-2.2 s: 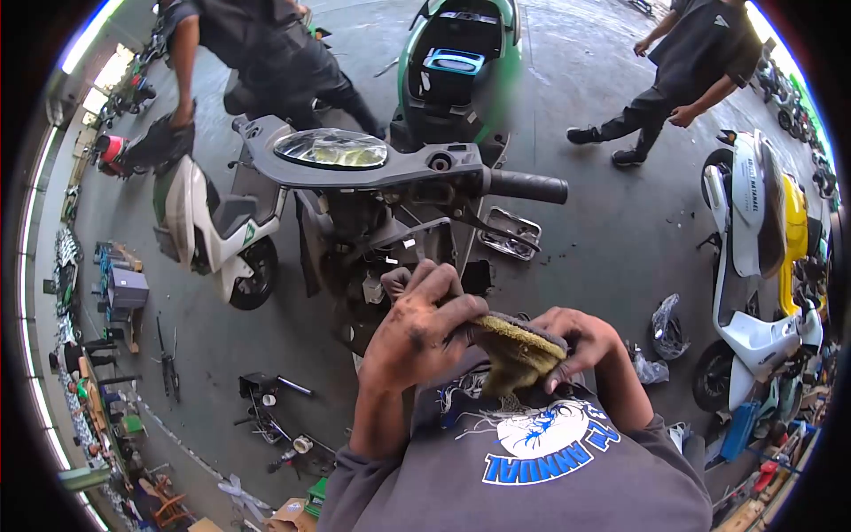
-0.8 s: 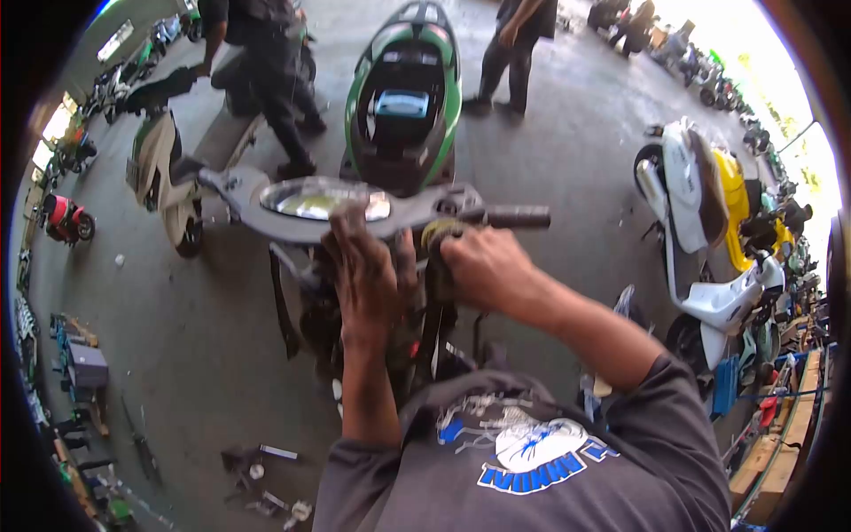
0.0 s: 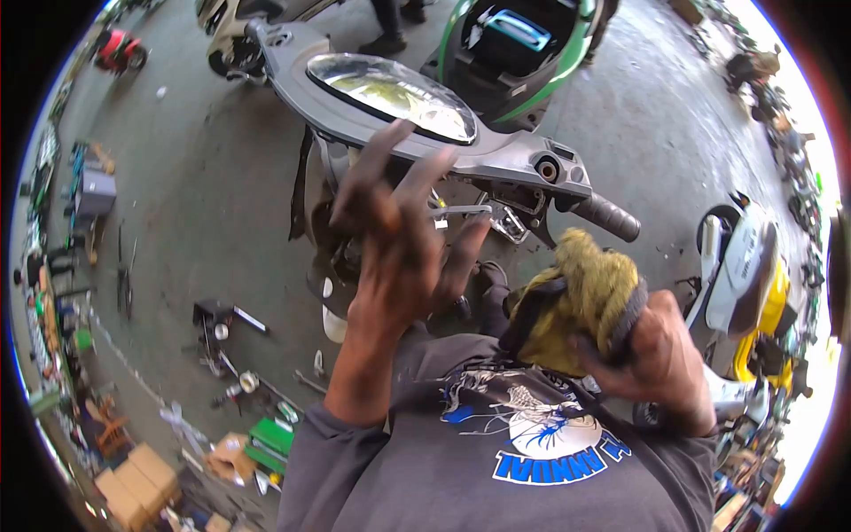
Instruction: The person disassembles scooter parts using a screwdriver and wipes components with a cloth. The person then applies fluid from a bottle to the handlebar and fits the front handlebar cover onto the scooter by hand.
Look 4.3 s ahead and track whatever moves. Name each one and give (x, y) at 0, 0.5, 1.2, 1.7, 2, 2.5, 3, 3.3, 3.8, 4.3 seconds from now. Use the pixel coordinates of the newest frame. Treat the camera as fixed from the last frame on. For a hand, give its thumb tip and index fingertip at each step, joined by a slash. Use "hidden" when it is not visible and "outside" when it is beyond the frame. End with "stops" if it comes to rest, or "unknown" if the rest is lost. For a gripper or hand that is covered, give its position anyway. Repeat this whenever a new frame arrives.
yellow and grey cloth: (580, 301) (543, 312) (473, 348) (480, 320) (476, 338) (499, 241) (501, 212) (506, 223) (490, 213) (474, 211)
left hand: (470, 221)/(436, 159) (498, 354)/(476, 312) (402, 413)/(416, 370) (421, 355)/(423, 334) (452, 353)/(446, 326) (517, 253)/(502, 238) (529, 242)/(505, 253) (523, 245)/(497, 254) (519, 235)/(488, 243) (506, 230)/(472, 238)
right hand: (581, 345)/(584, 320) (589, 321)/(527, 312) (486, 285)/(451, 298) (494, 327)/(464, 330) (479, 351)/(440, 334) (631, 246)/(631, 188) (599, 231)/(563, 240) (600, 238)/(552, 240) (626, 78)/outside (581, 210)/(540, 213)

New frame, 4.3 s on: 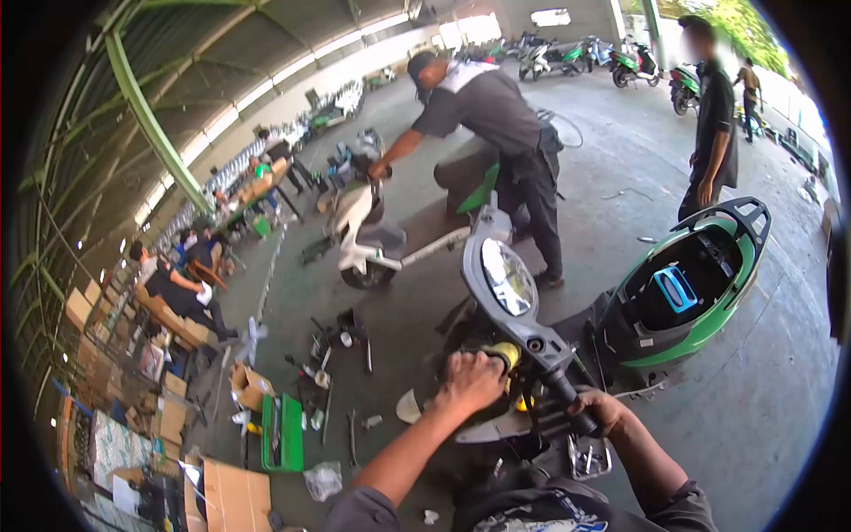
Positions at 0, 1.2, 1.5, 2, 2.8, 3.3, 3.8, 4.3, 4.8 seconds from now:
yellow and grey cloth: (501, 356) (504, 369) (499, 366) (492, 362) (489, 363) (494, 368) (493, 377) (495, 370) (481, 368)
left hand: (509, 379)/(490, 369) (505, 390)/(492, 384) (503, 387)/(488, 382) (509, 381)/(510, 361) (504, 380)/(508, 356) (509, 386)/(513, 368) (506, 392)/(488, 379) (503, 388)/(486, 381) (489, 386)/(473, 369)
right hand: (571, 411)/(550, 402) (555, 418)/(545, 415) (553, 418)/(548, 418) (596, 317)/(596, 288) (572, 135)/(614, 103) (584, 165)/(587, 164) (554, 383)/(550, 383) (540, 409)/(532, 415) (522, 406)/(512, 411)

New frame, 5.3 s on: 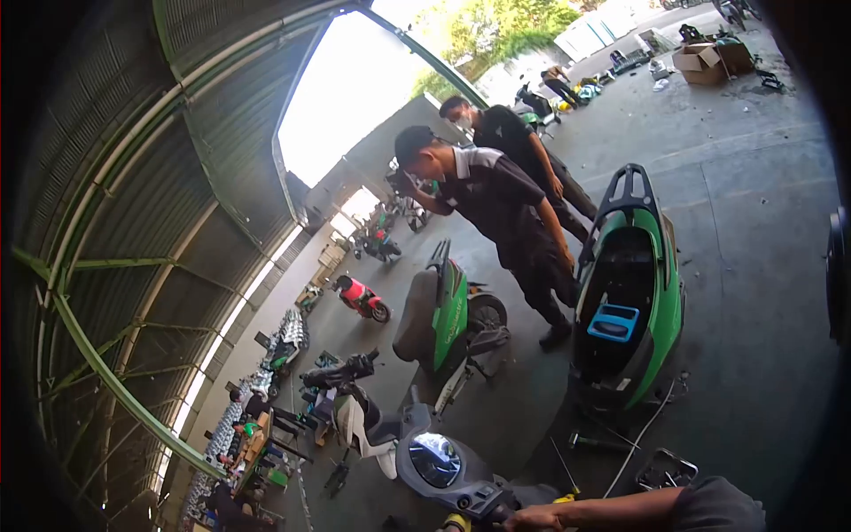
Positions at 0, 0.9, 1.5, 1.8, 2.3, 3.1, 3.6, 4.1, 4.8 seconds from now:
yellow and grey cloth: (457, 523) (455, 525) outside outside (447, 529) (473, 523) (470, 517) stops
left hand: outside/(463, 527) outside/(442, 531) outside outside outside (479, 529)/(473, 524) outside/(466, 526) (466, 525)/(464, 518) (468, 529)/(461, 524)
right hand: (502, 528)/outside (510, 530)/outside (524, 527)/(526, 529) (528, 523)/(529, 528) (504, 529)/(518, 517) (506, 526)/(513, 505) (502, 527)/(507, 505) (502, 530)/(504, 508) (505, 528)/(513, 511)

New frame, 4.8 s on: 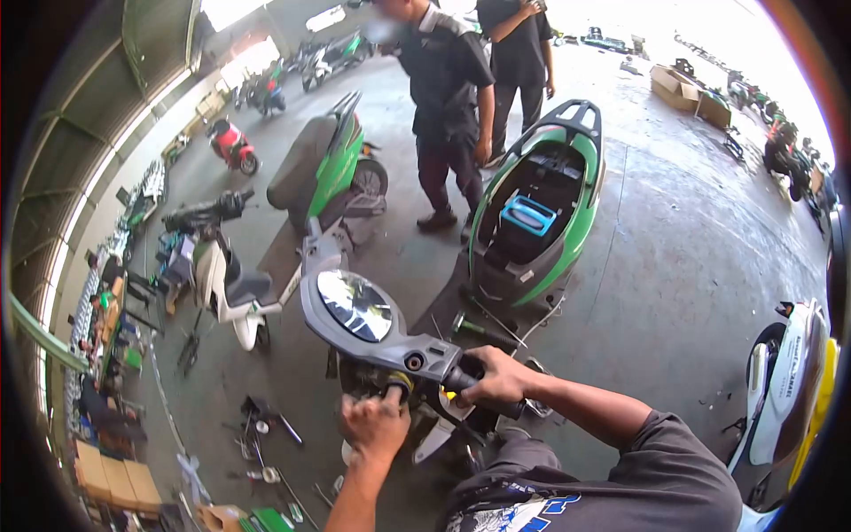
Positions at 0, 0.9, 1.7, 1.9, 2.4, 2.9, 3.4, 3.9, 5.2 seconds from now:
yellow and grey cloth: (398, 384) (410, 393) (410, 386) (410, 388) (397, 382) (399, 388) (379, 384) (401, 393) (403, 400)
left hand: (401, 406)/(393, 399) (423, 398)/(420, 387) (423, 406)/(413, 395) (426, 405)/(414, 394) (413, 397)/(393, 374) (410, 404)/(400, 390) (406, 401)/(400, 388) (409, 397)/(411, 376) (417, 409)/(399, 385)
right hand: (463, 399)/(462, 379) (467, 396)/(468, 385) (471, 399)/(468, 383) (463, 399)/(473, 360) (411, 334)/(429, 302) (490, 412)/(473, 410) (490, 421)/(477, 399) (487, 421)/(471, 389) (483, 421)/(467, 404)

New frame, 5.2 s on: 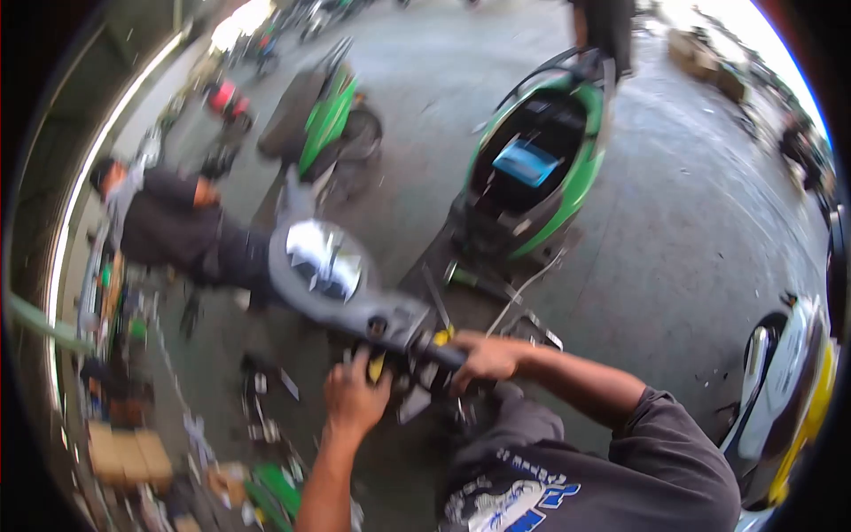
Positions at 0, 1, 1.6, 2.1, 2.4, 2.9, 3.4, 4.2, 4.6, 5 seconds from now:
yellow and grey cloth: (374, 364) (381, 357) (363, 372) (468, 371) (420, 365) (427, 370) (389, 379) (358, 386) (392, 368) (396, 354)
left hand: (388, 374)/(369, 348) (390, 370)/(388, 348) (359, 374)/(342, 353) (413, 374)/(407, 347) (397, 373)/(394, 348) (406, 383)/(389, 352) (388, 381)/(385, 363) (376, 371)/(357, 361) (391, 370)/(381, 354) (374, 378)/(367, 356)
right hand: (455, 392)/(441, 371) (457, 386)/(443, 363) (468, 393)/(448, 358) (462, 391)/(445, 359) (479, 395)/(457, 367) (470, 383)/(451, 362) (447, 387)/(421, 356) (458, 387)/(441, 372) (459, 389)/(435, 368) (459, 381)/(443, 353)

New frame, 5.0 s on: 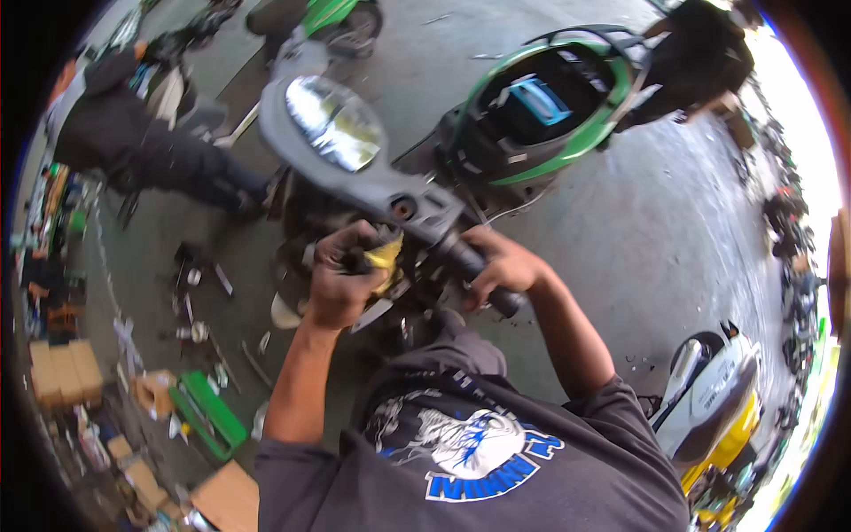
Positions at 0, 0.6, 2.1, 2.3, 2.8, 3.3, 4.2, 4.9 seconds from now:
yellow and grey cloth: (379, 253) (387, 230) (511, 342) (528, 337) (477, 187) (458, 183) stops
yellow plastic bottle: (397, 254) (397, 254) (397, 254) (397, 254) (397, 254) (396, 254) (516, 283) (323, 355)
left hand: (380, 276)/(377, 245) (385, 270)/(376, 231) (519, 363)/(518, 345) (536, 364)/(520, 348) (484, 441)/(467, 445) (495, 476)/(487, 482) (512, 304)/(489, 267) (351, 354)/(297, 359)
right hand: (470, 296)/(452, 260) (479, 298)/(457, 247) (534, 352)/(526, 346) (549, 341)/(548, 333) (484, 193)/(491, 192) (407, 264)/(391, 248) (529, 290)/(499, 253) (468, 289)/(451, 279)

